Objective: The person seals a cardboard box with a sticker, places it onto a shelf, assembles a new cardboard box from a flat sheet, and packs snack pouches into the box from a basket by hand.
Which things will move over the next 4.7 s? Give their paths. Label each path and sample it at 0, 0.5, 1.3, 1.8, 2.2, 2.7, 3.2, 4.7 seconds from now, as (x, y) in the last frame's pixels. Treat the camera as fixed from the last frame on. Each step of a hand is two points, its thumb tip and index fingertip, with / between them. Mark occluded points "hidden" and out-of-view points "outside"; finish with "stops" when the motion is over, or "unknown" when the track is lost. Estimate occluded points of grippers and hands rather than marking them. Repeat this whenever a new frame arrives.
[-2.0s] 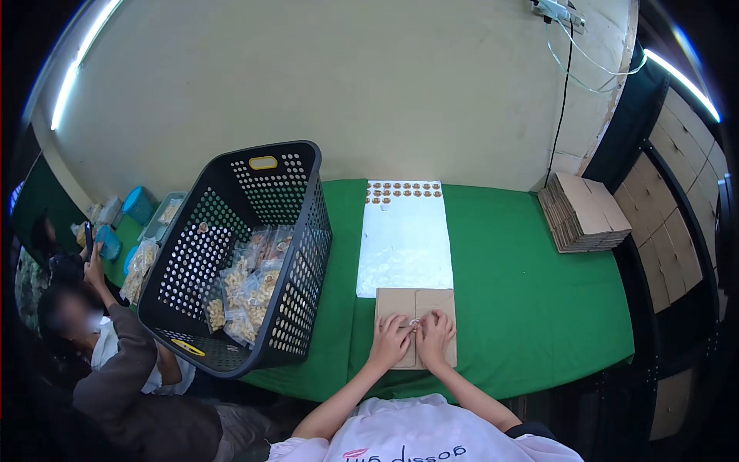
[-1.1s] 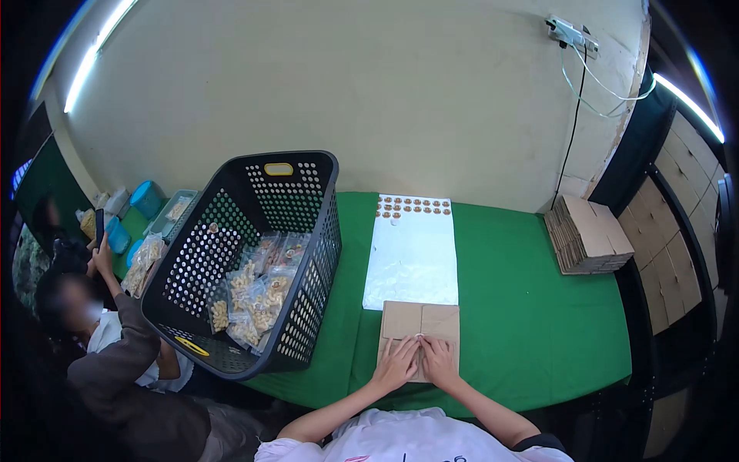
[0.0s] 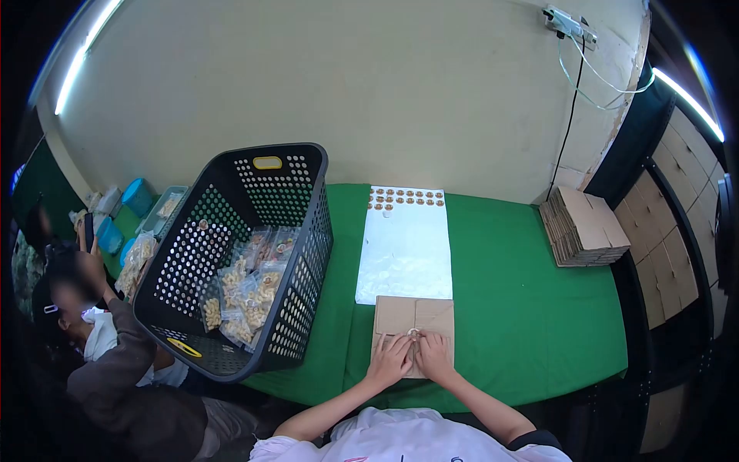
sealed cardboard box with round sticker: (413, 335) (413, 335) (413, 335) (415, 336) (417, 335) (436, 348) (564, 402) (657, 400)
left hand: (409, 358)/(411, 340) (409, 357)/(411, 338) (400, 332)/(398, 318) (393, 343)/(370, 323) (392, 336)/(379, 319) (405, 339)/(407, 336) (554, 381)/(544, 362) (662, 375)/(654, 374)
right hand: (419, 352)/(418, 338) (417, 345)/(415, 336) (420, 332)/(428, 318) (425, 337)/(442, 315) (438, 336)/(459, 320) (468, 354)/(469, 345) (595, 424)/(586, 406) (657, 425)/(653, 420)

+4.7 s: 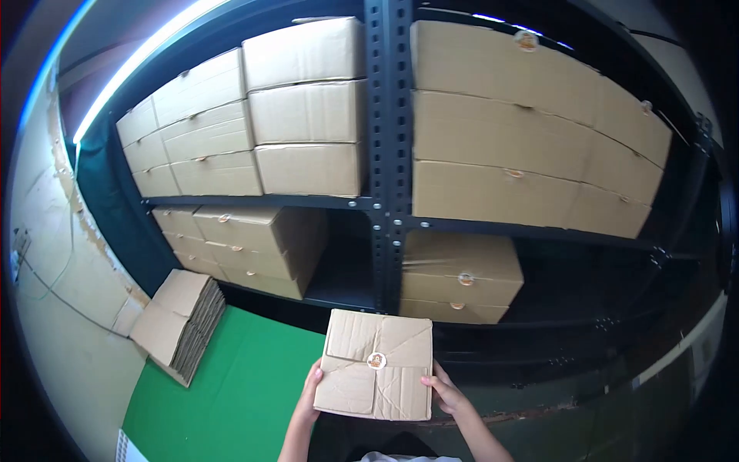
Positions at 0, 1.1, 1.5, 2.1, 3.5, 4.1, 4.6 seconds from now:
sealed cardboard box with round sticker: (375, 364) (336, 273) (338, 268) stops
folding cardboard box without sticker: (169, 312) (169, 312) (169, 312) (169, 312) (169, 312) (171, 316) (156, 340)
left hand: (317, 369)/(326, 359) (300, 288)/(290, 290) (300, 290)/(288, 291) (291, 321)/(288, 318) outside outside outside
right hand: (421, 380)/(422, 356) (331, 305)/(323, 281) (337, 291)/(325, 272) (335, 285)/(330, 280) (198, 387)/(198, 393) (179, 347)/(185, 353) (162, 346)/(165, 351)

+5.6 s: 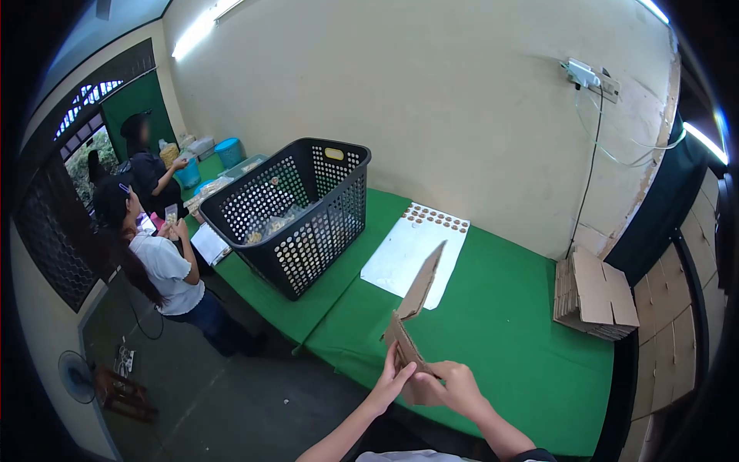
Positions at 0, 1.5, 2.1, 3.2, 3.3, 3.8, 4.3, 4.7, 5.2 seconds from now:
folding cardboard box without sticker: (412, 329) (419, 272) (408, 279) (398, 291) (400, 292) (406, 281) (409, 284) (412, 284) (401, 288)
left hand: (413, 363)/(400, 342) (354, 269)/(360, 262) (353, 279)/(356, 273) (341, 268)/(347, 265) (341, 267)/(347, 265) (341, 261)/(347, 257) stops
right hand: (419, 377)/(423, 370) (449, 324)/(475, 319) (443, 306)/(456, 290) (433, 334)/(456, 313) (439, 336)/(455, 309) (434, 277)/(444, 240) (456, 265)/(453, 254) (459, 270)/(456, 264) (399, 331)/(411, 301)

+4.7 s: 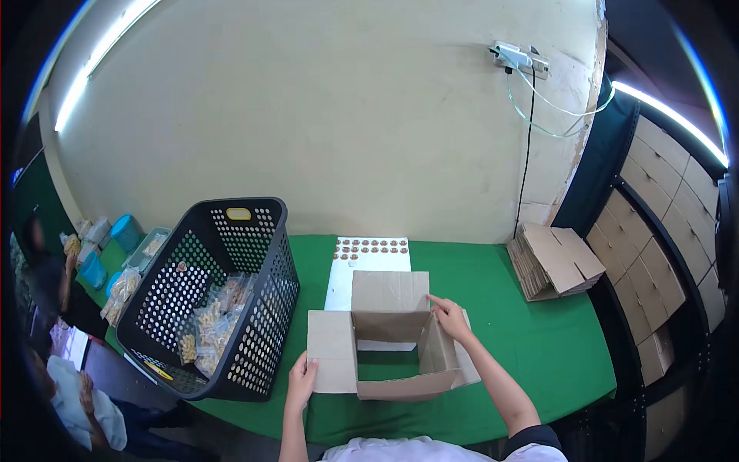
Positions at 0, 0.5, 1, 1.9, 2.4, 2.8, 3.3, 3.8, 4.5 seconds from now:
folding cardboard box without sticker: (393, 343) (391, 360) (393, 358) (395, 346) (390, 344) (389, 343) (387, 349) (385, 351) (391, 355)
left hand: (316, 360)/(317, 350) (312, 358)/(310, 347) (314, 356)/(311, 347) (321, 358)/(313, 341) (329, 343)/(325, 324) (365, 306)/(371, 293) (322, 319)/(314, 301) (315, 354)/(313, 334) (360, 370)/(356, 355)
right hand: (437, 308)/(430, 303) (419, 408)/(412, 371) (449, 407)/(445, 393) (458, 364)/(469, 341) (442, 365)/(456, 338) (429, 374)/(443, 343) (418, 363)/(416, 351) (411, 331)/(414, 316) (372, 357)/(375, 353)

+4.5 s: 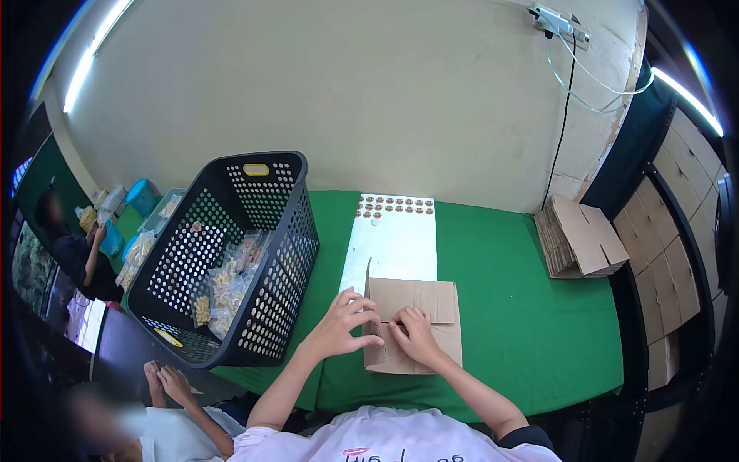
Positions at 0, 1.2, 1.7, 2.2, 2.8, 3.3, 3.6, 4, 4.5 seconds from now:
folding cardboard box without sticker: (412, 326) (413, 327) (412, 329) (417, 329) (415, 326) (417, 328) (414, 328) (424, 300) (407, 326)
left hand: (379, 342)/(376, 325) (406, 338)/(414, 305) (383, 333)/(409, 315) (395, 332)/(405, 306) (394, 353)/(372, 305) (383, 338)/(370, 307) (377, 327)/(367, 307) (343, 305)/(360, 299) (358, 329)/(365, 326)
right hand: (392, 326)/(395, 322) (416, 340)/(416, 345) (417, 346)/(418, 341) (416, 346)/(419, 334) (429, 349)/(449, 312) (459, 320)/(469, 306) (454, 317)/(454, 310) (490, 308)/(482, 300) (455, 333)/(450, 339)

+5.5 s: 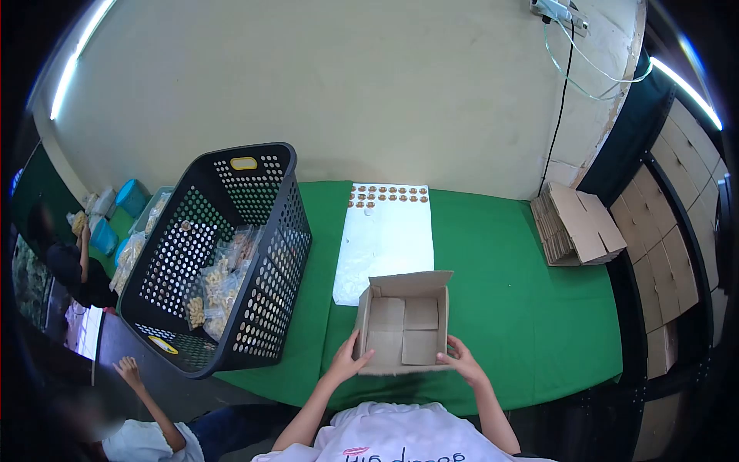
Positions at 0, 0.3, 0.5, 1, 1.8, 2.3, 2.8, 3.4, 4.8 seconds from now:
folding cardboard box without sticker: (403, 325) (404, 325) (404, 320) (403, 320) (405, 323) (404, 324) (403, 324) (406, 325) (348, 342)
left hand: (373, 353)/(356, 330) (381, 367)/(360, 324) (384, 365)/(358, 326) (385, 366)/(361, 326) (377, 332)/(358, 306) (368, 333)/(359, 309) (371, 341)/(351, 316) (372, 339)/(360, 316) (175, 360)/(177, 341)
right hand: (437, 358)/(449, 335) (425, 370)/(449, 326) (420, 367)/(446, 333) (440, 349)/(449, 316) (426, 302)/(434, 274) (429, 284)/(425, 278) (439, 329)/(464, 305) (439, 329)/(450, 315) (353, 292)/(350, 319)

